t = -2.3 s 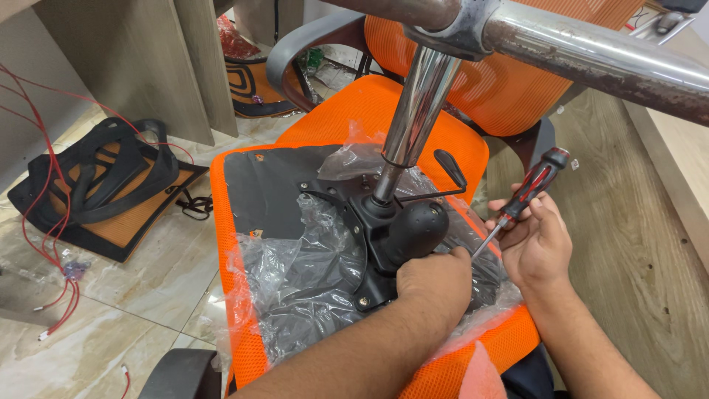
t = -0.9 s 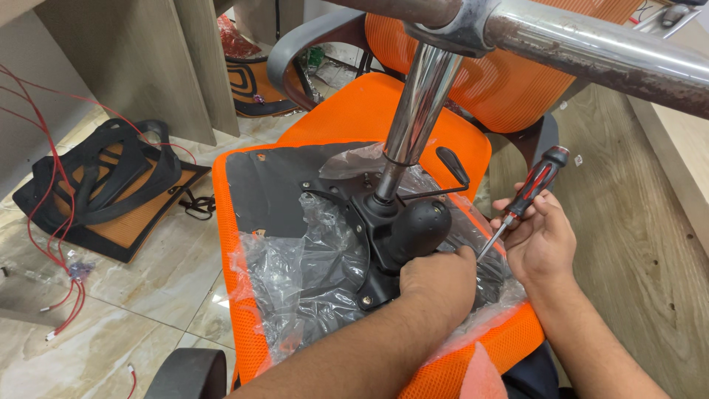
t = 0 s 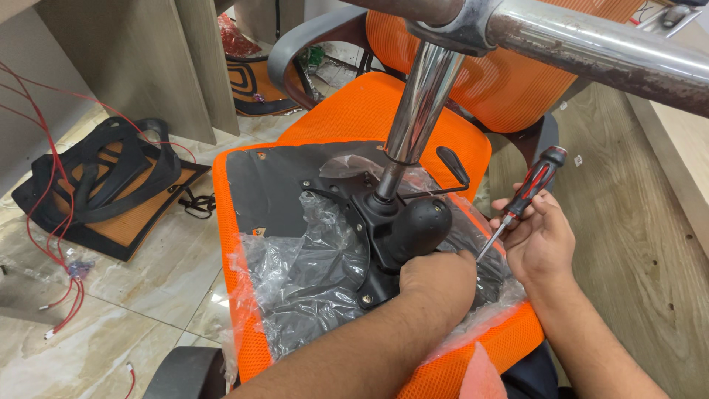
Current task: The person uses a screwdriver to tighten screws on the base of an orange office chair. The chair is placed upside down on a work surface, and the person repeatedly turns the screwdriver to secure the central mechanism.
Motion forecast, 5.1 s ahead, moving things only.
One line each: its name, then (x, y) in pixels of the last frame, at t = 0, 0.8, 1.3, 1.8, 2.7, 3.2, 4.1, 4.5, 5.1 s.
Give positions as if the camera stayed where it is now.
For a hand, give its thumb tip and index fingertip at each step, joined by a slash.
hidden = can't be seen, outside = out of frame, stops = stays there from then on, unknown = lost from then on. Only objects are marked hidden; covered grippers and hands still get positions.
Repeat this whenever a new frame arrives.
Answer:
left hand: (454, 290)/(453, 268) (461, 289)/(459, 264) (466, 282)/(465, 259) (465, 282)/(463, 261) (462, 289)/(461, 266) (462, 286)/(465, 263) (460, 290)/(464, 257) (460, 288)/(462, 256) (464, 274)/(461, 252)

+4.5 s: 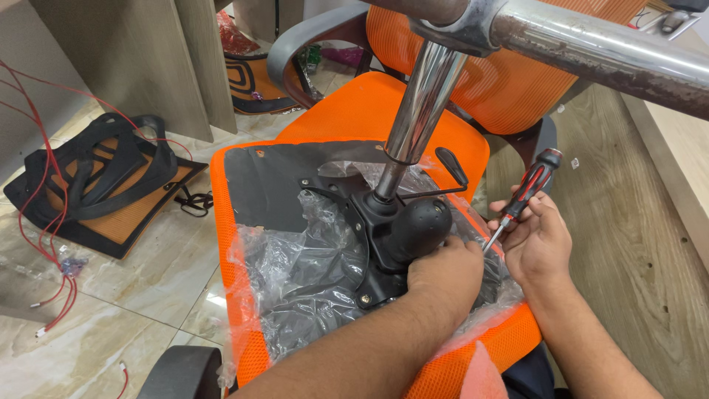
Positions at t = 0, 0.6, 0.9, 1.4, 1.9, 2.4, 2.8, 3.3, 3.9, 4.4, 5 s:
red and black screwdriver: (523, 196) (527, 195) (521, 195) (517, 195) (519, 194) (516, 193) (515, 193) stops
left hand: (458, 288)/(460, 257) (462, 275)/(459, 253) (462, 280)/(469, 230) (461, 277)/(467, 219) (462, 277)/(471, 219) (460, 280)/(468, 222) (461, 279)/(467, 225) (460, 278)/(468, 223) (460, 277)/(465, 224) (462, 274)/(464, 223) (457, 279)/(465, 218)
right hand: (535, 201)/(518, 189) (540, 199)/(528, 188) (530, 200)/(526, 190) (525, 200)/(522, 189) (526, 202)/(527, 190) (517, 201)/(523, 190) (508, 209)/(516, 189) (493, 209)/(520, 185) (496, 210)/(509, 185) (502, 211)/(510, 186) (503, 213)/(500, 184)

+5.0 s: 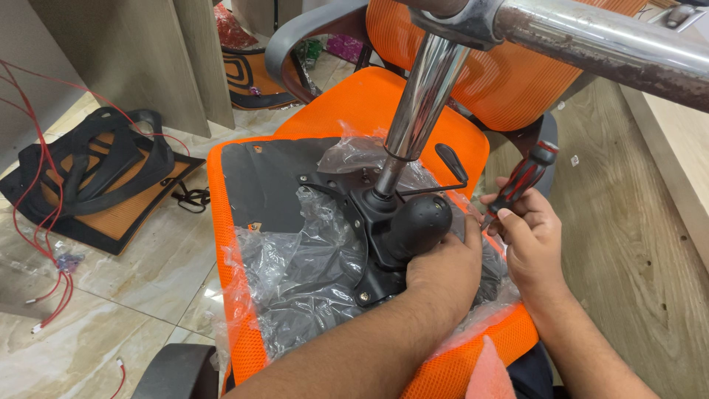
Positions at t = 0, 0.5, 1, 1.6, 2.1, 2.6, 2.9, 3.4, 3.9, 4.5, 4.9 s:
left hand: (457, 278)/(465, 217) (460, 273)/(465, 218) (462, 276)/(472, 218) (458, 283)/(472, 214) (458, 287)/(472, 215) (459, 280)/(474, 210) (459, 279)/(469, 210) (458, 280)/(466, 210) (463, 281)/(465, 215) (449, 306)/(448, 261) (444, 298)/(445, 282)
right hand: (504, 212)/(501, 183) (496, 209)/(505, 188) (511, 207)/(506, 184) (509, 209)/(515, 177) (504, 206)/(520, 172) (511, 208)/(521, 172) (506, 209)/(525, 173) (503, 211)/(517, 176) (496, 206)/(517, 181) (492, 211)/(501, 184) (491, 209)/(501, 189)

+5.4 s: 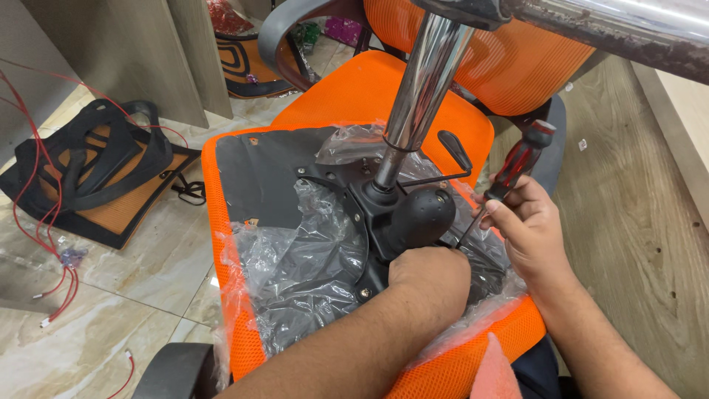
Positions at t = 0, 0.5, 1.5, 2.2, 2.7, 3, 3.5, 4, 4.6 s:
red and black screwdriver: (505, 181) (508, 181) (524, 189) (519, 184) (520, 187) (512, 184) (515, 183) (518, 187) (522, 186)
left hand: (443, 292)/(446, 280) (442, 293)/(446, 287) (452, 292)/(447, 285) (457, 291)/(447, 261) (447, 287)/(446, 258) stops
right hand: (492, 203)/(495, 181) (497, 200)/(493, 181) (513, 194)/(506, 177) (512, 197)/(504, 169) (504, 192)/(512, 180) (504, 197)/(504, 179) (504, 193)/(511, 182) (493, 198)/(512, 182) (501, 195)/(514, 181)

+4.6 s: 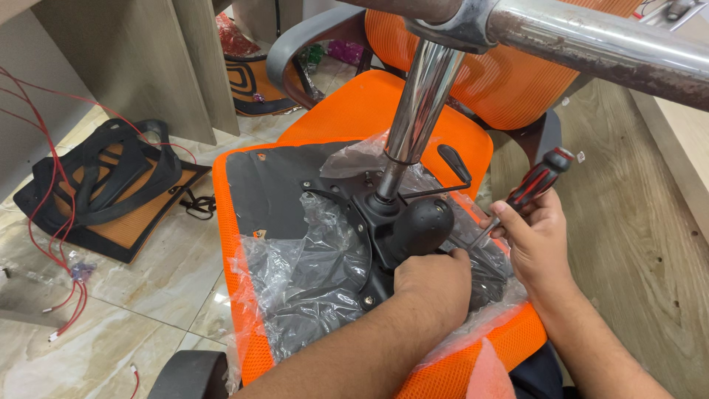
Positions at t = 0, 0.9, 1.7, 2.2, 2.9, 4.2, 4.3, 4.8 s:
right hand: (500, 205)/(512, 192) (513, 205)/(505, 188) (501, 204)/(503, 192) (506, 201)/(499, 190) (509, 200)/(509, 195) (531, 209)/(502, 189) (527, 213)/(503, 188) (508, 203)/(505, 197)

